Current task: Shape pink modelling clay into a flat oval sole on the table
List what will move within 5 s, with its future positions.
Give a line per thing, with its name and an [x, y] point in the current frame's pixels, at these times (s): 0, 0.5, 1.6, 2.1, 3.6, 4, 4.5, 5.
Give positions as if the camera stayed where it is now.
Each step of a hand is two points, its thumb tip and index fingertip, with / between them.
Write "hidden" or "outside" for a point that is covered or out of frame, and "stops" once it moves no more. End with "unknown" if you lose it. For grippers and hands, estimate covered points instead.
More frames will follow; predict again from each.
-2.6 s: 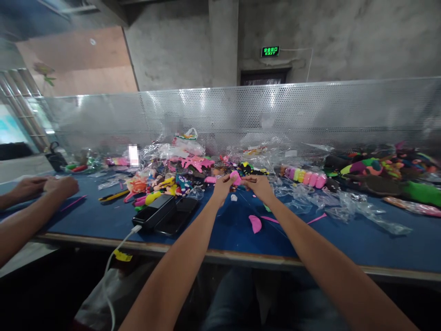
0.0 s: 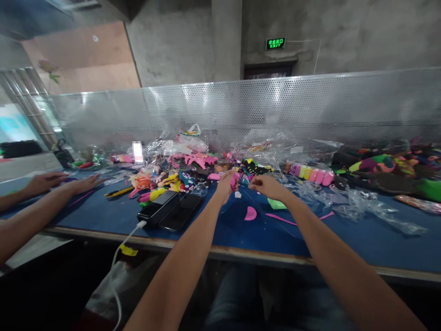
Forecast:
large pink clay lump: [234, 179] [223, 177] [236, 185] [223, 177] [240, 180] [241, 185] hidden hidden
left hand: [238, 170]/[236, 175] [227, 177]/[225, 172] [230, 173]/[228, 168] [213, 163]/[237, 164] [248, 180]/[248, 178] [238, 166]/[243, 167] [235, 164]/[245, 161] [238, 164]/[244, 157]
right hand: [248, 189]/[248, 191] [245, 187]/[243, 188] [235, 192]/[235, 187] [219, 178]/[214, 172] [247, 164]/[227, 182] [238, 168]/[231, 163] [225, 172]/[215, 166] [218, 179]/[218, 161]

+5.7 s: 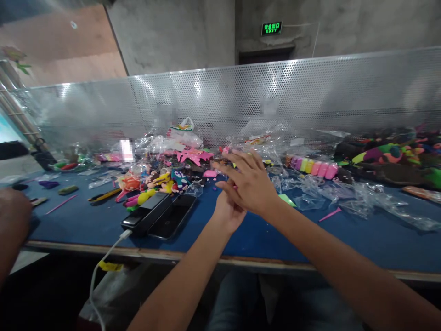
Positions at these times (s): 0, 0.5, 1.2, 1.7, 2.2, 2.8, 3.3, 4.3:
large pink clay lump: hidden [248, 235] hidden hidden [240, 245] [237, 240] [235, 235] [246, 238]
pink plastic sculpting knife: [278, 222] [278, 222] [278, 222] [278, 222] [278, 222] [278, 222] [291, 220] [290, 214]
left hand: [231, 172]/[241, 176] [254, 239]/[262, 227] [260, 223]/[265, 219] [260, 225]/[267, 221] [248, 263]/[249, 233] [269, 233]/[280, 225] [247, 252]/[247, 221] [251, 260]/[255, 228]
right hand: [221, 178]/[220, 165] [297, 217]/[298, 221] [295, 218]/[300, 226] [292, 224]/[296, 222] [294, 223]/[299, 223] [299, 222]/[304, 226] [302, 223]/[306, 228] [303, 218]/[300, 216]

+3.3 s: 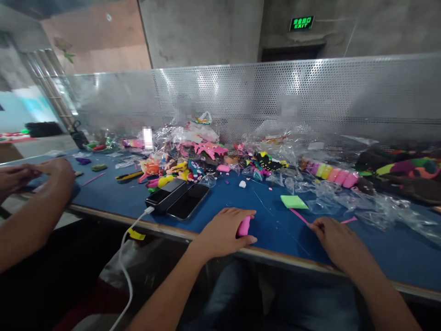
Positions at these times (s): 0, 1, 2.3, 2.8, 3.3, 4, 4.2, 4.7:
large pink clay lump: [244, 226] [255, 230] [253, 230] [253, 230] [237, 160] [238, 168] [244, 172] [243, 171]
pink plastic sculpting knife: [302, 219] [302, 213] [250, 219] [279, 199] [262, 168] [246, 168] [251, 172] [254, 169]
left hand: [255, 243]/[257, 215] [258, 250]/[264, 223] [254, 259]/[252, 228] [257, 240]/[264, 221] [241, 152]/[242, 156] [245, 174]/[242, 167] [252, 175]/[250, 172] [249, 172]/[251, 171]
right hand: [311, 226]/[314, 232] [314, 220]/[310, 219] [281, 234]/[256, 223] [290, 205]/[284, 201] [272, 167]/[271, 175] [248, 169]/[255, 179] [250, 171]/[257, 180] [255, 168]/[261, 179]

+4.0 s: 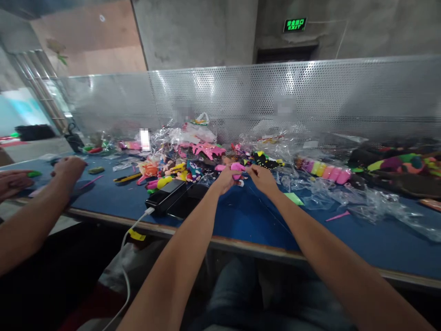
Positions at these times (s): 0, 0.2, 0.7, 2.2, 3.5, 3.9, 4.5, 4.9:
large pink clay lump: [236, 168] [242, 171] [242, 171] [244, 171] [241, 169] [244, 171] [247, 174] [241, 168]
pink plastic sculpting knife: [245, 168] [250, 172] [253, 169] stops
left hand: [243, 173]/[241, 167] [250, 174]/[248, 172] [248, 172]/[249, 171] [248, 175]/[247, 170] [250, 173]/[247, 169] [252, 172]/[250, 171] [254, 175]/[252, 171] [247, 169]/[244, 173]
right hand: [246, 169]/[253, 178] [248, 171]/[255, 179] [253, 168]/[260, 178] [253, 168]/[257, 177] [249, 167]/[256, 172] stops

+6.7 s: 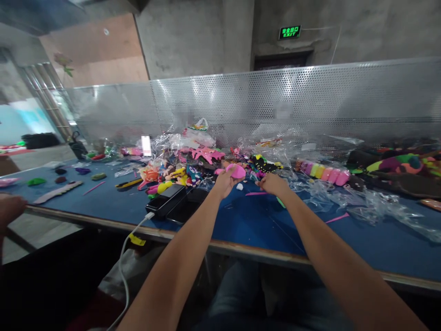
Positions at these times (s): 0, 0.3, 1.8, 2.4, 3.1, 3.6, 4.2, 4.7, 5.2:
large pink clay lump: [237, 171] [243, 177] [250, 223] [252, 225] [252, 227] [255, 225] [257, 226] [255, 223] [252, 222]
pink plastic sculpting knife: [256, 194] [256, 194] [256, 194] [256, 194] [256, 194] [256, 194] [255, 195] [257, 185] [254, 214]
left hand: [237, 165]/[241, 164] [246, 167]/[252, 170] [251, 244]/[251, 220] [254, 266]/[252, 218] [253, 259]/[250, 215] [260, 265]/[256, 214] [264, 266]/[262, 216] [264, 269]/[257, 211] [255, 251]/[249, 229]
right hand: [255, 179]/[262, 186] [241, 176]/[246, 189] [256, 203]/[245, 204] [267, 219]/[248, 206] [244, 241]/[246, 210] [267, 223]/[264, 203] [256, 195]/[258, 193] [263, 186]/[260, 187] [251, 208]/[255, 210]

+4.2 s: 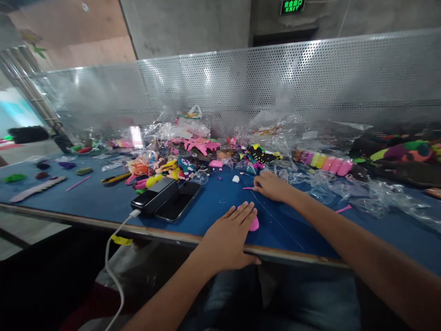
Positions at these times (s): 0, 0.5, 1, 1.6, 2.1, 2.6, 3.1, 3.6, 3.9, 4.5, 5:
large pink clay lump: [253, 222] [251, 219] [247, 218] [247, 218] [247, 218] [247, 218] [247, 218] [249, 153] [247, 161] [245, 168] [248, 166]
pink plastic sculpting knife: [252, 188] [253, 178] [249, 211] [241, 209] [240, 207] [242, 206] [263, 187] [273, 195] stops
left hand: [260, 265]/[259, 211] [260, 268]/[253, 206] [251, 250]/[244, 226] [248, 252]/[246, 223] [249, 250]/[242, 229] [249, 253]/[242, 231] [247, 213]/[246, 207] [257, 145]/[260, 155] [254, 152]/[259, 156] [249, 150]/[256, 154] [245, 148]/[255, 150]
right hand: [253, 188]/[255, 186] [260, 179]/[257, 180] [247, 203]/[251, 204] [244, 205]/[254, 207] [244, 206]/[253, 207] [246, 203]/[257, 200] [267, 183]/[264, 184] [242, 160]/[241, 168] [240, 171]/[240, 173] [237, 175]/[238, 178] [242, 168]/[242, 174]

